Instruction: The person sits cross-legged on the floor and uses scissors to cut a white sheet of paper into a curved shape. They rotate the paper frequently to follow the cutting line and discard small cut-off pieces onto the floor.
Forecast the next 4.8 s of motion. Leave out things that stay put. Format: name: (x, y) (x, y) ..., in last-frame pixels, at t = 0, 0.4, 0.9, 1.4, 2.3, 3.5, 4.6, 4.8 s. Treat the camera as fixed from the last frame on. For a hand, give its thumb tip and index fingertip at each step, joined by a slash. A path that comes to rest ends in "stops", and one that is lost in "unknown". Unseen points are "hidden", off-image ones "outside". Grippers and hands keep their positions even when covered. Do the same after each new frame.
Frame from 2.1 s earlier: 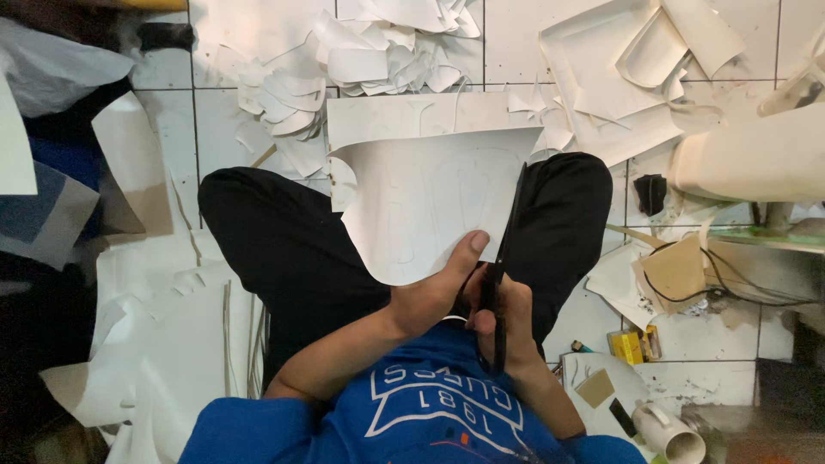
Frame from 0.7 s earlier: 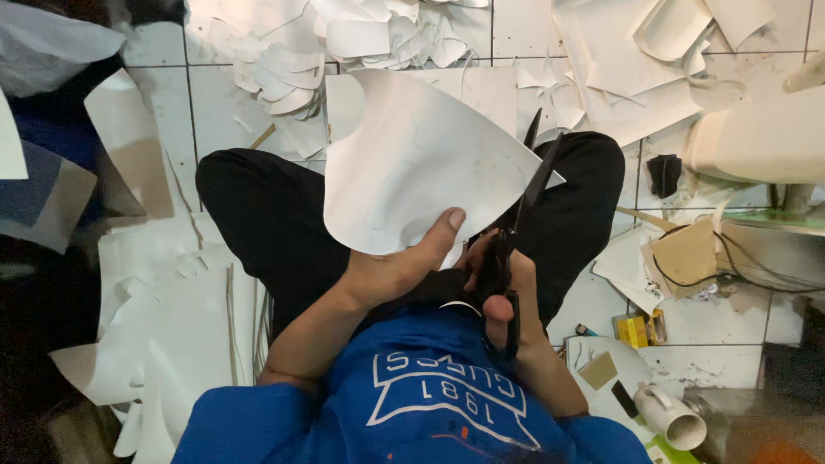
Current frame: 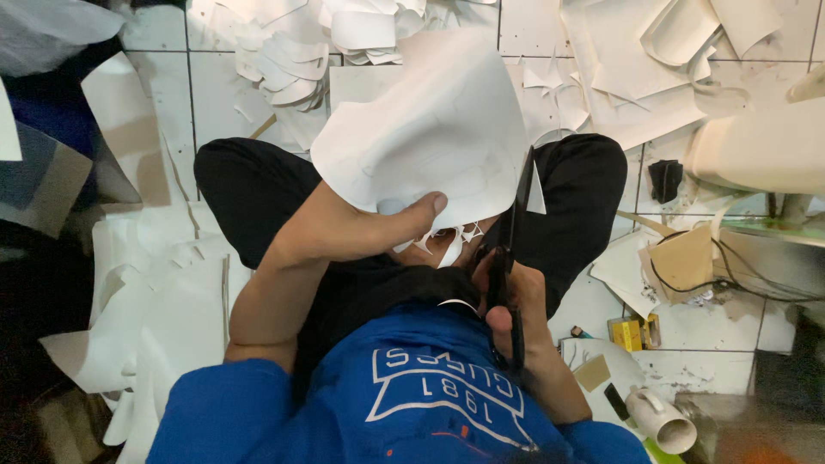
black scissors: (507, 258) (509, 256) (509, 258) (508, 257) (516, 241) (497, 264) (489, 276) (487, 272)
large white paper sheet: (432, 135) (442, 132) (452, 138) (457, 138) (505, 132) (498, 154) (483, 181) (494, 190)
left hand: (440, 202)/(443, 142) (436, 202)/(449, 127) (440, 204)/(460, 140) (434, 209)/(468, 133) (492, 199)/(494, 102) (475, 203)/(538, 94) (454, 194)/(549, 132) (452, 214)/(550, 154)
right hand: (501, 340)/(480, 299) (499, 337)/(488, 310) (503, 345)/(483, 299) (500, 341)/(488, 311) (522, 322)/(480, 281) (505, 344)/(480, 308) (491, 348)/(487, 323) (493, 347)/(474, 312)

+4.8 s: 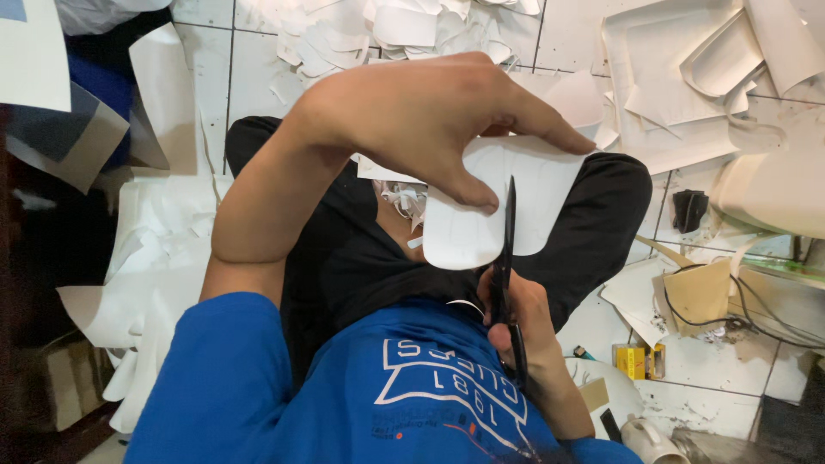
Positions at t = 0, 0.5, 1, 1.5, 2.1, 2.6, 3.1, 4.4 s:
black scissors: (504, 273) (501, 267) (503, 260) (498, 239) (595, 155) (498, 239) (502, 240) (507, 245)
large white paper sheet: (528, 187) (522, 181) (527, 185) (498, 143) stops
small curved white paper cutout: hidden hidden hidden (313, 16) (460, 124) (477, 123) (485, 133) (534, 129)
left hand: (483, 207)/(588, 158) (475, 209)/(579, 163) (484, 216)/(571, 164) (315, 26)/(301, 18) (474, 165)/(468, 130) (494, 175)/(469, 134) (503, 190)/(480, 151) (516, 195)/(497, 140)
right hand: (504, 345)/(486, 312) (496, 328)/(488, 313) (495, 316)/(492, 303) (474, 277)/(506, 256) (566, 191)/(563, 154) (482, 300)/(471, 243) (495, 312)/(475, 247) (499, 315)/(478, 265)

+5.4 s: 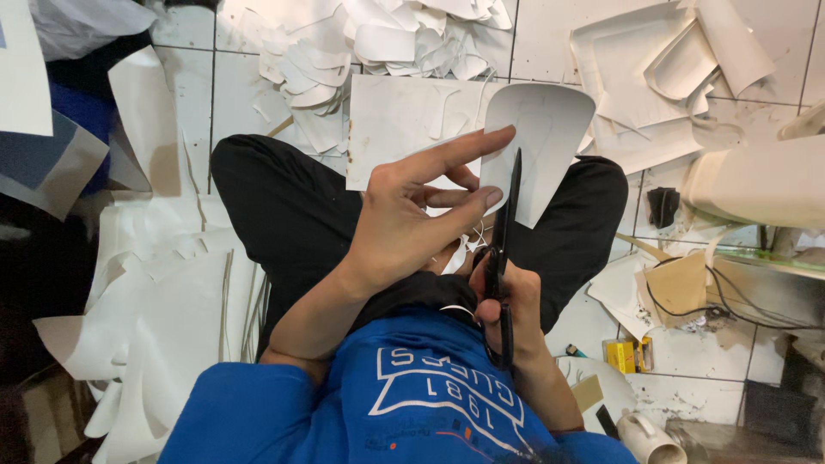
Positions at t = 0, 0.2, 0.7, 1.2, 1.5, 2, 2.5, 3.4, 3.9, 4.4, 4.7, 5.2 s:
black scissors: (500, 251) (494, 255) (499, 259) (497, 264) (498, 270) (501, 274) (500, 275) (503, 269) (505, 272) (504, 272) (505, 272) (509, 268)
small curved white paper cutout: (535, 144) (522, 152) (531, 182) (514, 193) (518, 212) (522, 218) (525, 216) (537, 205) (539, 204) (537, 202) (531, 202) (545, 178)
left hand: (497, 202)/(504, 143) (485, 185)/(489, 117) (498, 220)/(508, 152) (480, 189)/(486, 167) (495, 215)/(498, 198) (497, 221)/(493, 201) (491, 214)/(482, 188) (498, 217)/(493, 213) (502, 224)/(497, 220) (500, 212)/(485, 213) (499, 212)/(491, 211) (502, 223)/(495, 219)
right hand: (493, 320)/(484, 308) (488, 327)/(478, 308) (492, 326)/(479, 308) (491, 331)/(479, 316) (510, 335)/(466, 291) (507, 333)/(476, 297) (488, 299)/(475, 250) (526, 341)/(474, 297) (520, 336)/(481, 307) (532, 343)/(482, 304) (530, 339)/(480, 298) (532, 332)/(485, 305)

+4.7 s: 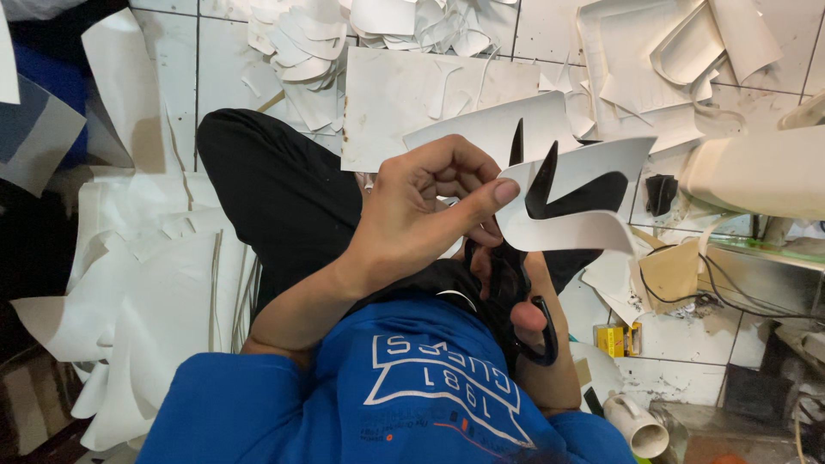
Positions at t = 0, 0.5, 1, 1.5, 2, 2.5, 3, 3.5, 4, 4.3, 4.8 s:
black scissors: (513, 260) (519, 256) (506, 250) (515, 253) (514, 256) (514, 260) (513, 259) (510, 257) (515, 253) (516, 249) (526, 233)
small curved white paper cutout: (548, 187) (562, 161) (516, 154) (522, 157) (532, 155) (531, 164) (534, 157) (532, 160) (534, 182) (526, 188) (520, 203)
left hand: (514, 198)/(503, 196) (515, 209)/(506, 204) (552, 264)/(467, 52) (503, 190)/(495, 144) (505, 194)/(519, 160) (510, 196)/(519, 157) (515, 200)/(519, 151) (513, 200)/(515, 147) (519, 222)/(529, 165) (508, 219)/(522, 152) (505, 235)/(527, 168)
right hand: (541, 331)/(485, 286) (545, 324)/(490, 294) (514, 319)/(495, 299) (543, 322)/(499, 302) (533, 326)/(486, 294) (528, 327)/(500, 298) (521, 321)/(495, 293) (501, 308)/(492, 290) (517, 308)/(485, 279) (509, 298)/(488, 283) (521, 298)/(471, 256)

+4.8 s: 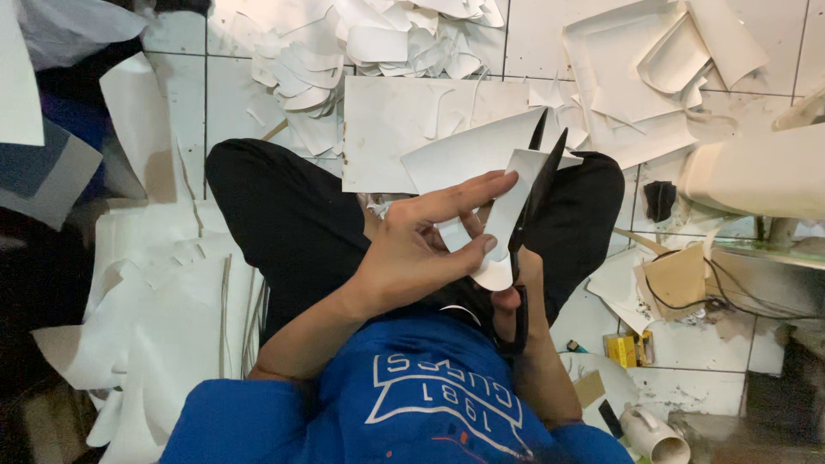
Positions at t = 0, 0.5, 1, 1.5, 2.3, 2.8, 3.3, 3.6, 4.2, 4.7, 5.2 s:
black scissors: (516, 245) (511, 246) (512, 232) (531, 208) (549, 214) (565, 234) (573, 195) (611, 219) (579, 212) (490, 275) (494, 271)
large white paper sheet: (470, 150) (470, 150) (470, 150) (470, 150) (470, 150) (469, 149) (468, 206) (530, 157) (497, 127) (600, 129) (566, 130)
small curved white paper cutout: (505, 217) (462, 219) (430, 187) (458, 202) hidden hidden hidden hidden hidden hidden hidden
left hand: (493, 247)/(509, 183) (442, 239)/(488, 186) (418, 206)/(442, 157) (428, 190)/(448, 199) (388, 137)/(356, 115) (464, 145)/(473, 137) (464, 199)/(486, 142) (456, 189)/(405, 69) (477, 165)/(482, 110) (484, 193)/(512, 108) (495, 215)/(525, 127)
right hand: (511, 307)/(466, 269) (516, 314)/(501, 295) (507, 287)/(504, 284) (487, 216)/(511, 224) (526, 238)/(539, 229) (551, 249)/(545, 247) (546, 203)/(550, 201) (550, 199)/(596, 180) (574, 248)/(548, 202) (489, 329)/(461, 273) (492, 337)/(468, 286)

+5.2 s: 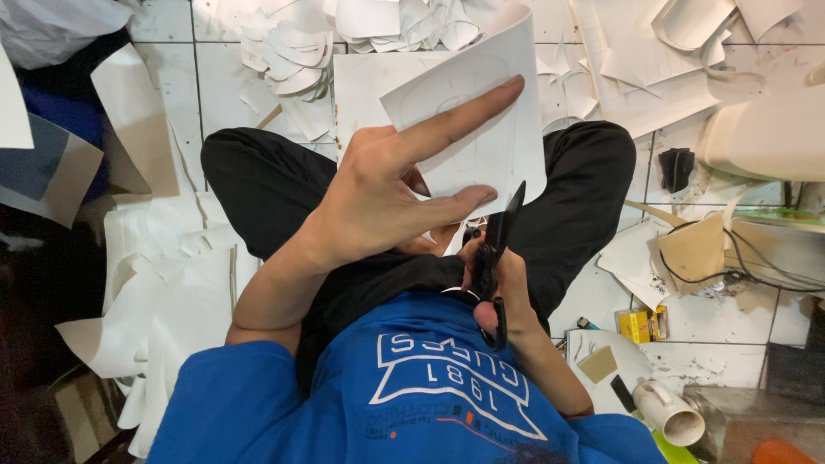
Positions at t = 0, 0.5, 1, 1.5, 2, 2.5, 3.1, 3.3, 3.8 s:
black scissors: (491, 255) (497, 253) (497, 259) (502, 261) (504, 264) (507, 261) (505, 261) (507, 281) (515, 253)
large white paper sheet: (480, 122) (485, 133) (493, 136) (510, 182) (504, 173) (502, 194) (495, 195) (493, 190) (500, 201)
left hand: (483, 200)/(508, 103) (489, 201)/(508, 108) (489, 208)/(511, 104) (496, 246)/(514, 144) (498, 246)/(512, 140) (495, 264)/(517, 150) (493, 269)/(511, 145) (492, 201)/(497, 140) (486, 226)/(513, 156)
right hand: (488, 325)/(466, 271) (489, 322)/(477, 287) (481, 323)/(480, 297) (492, 326)/(471, 283) (490, 322)/(480, 305) (498, 321)/(473, 285) (497, 320)/(482, 305) (496, 320)/(474, 302) (510, 331)/(459, 256)

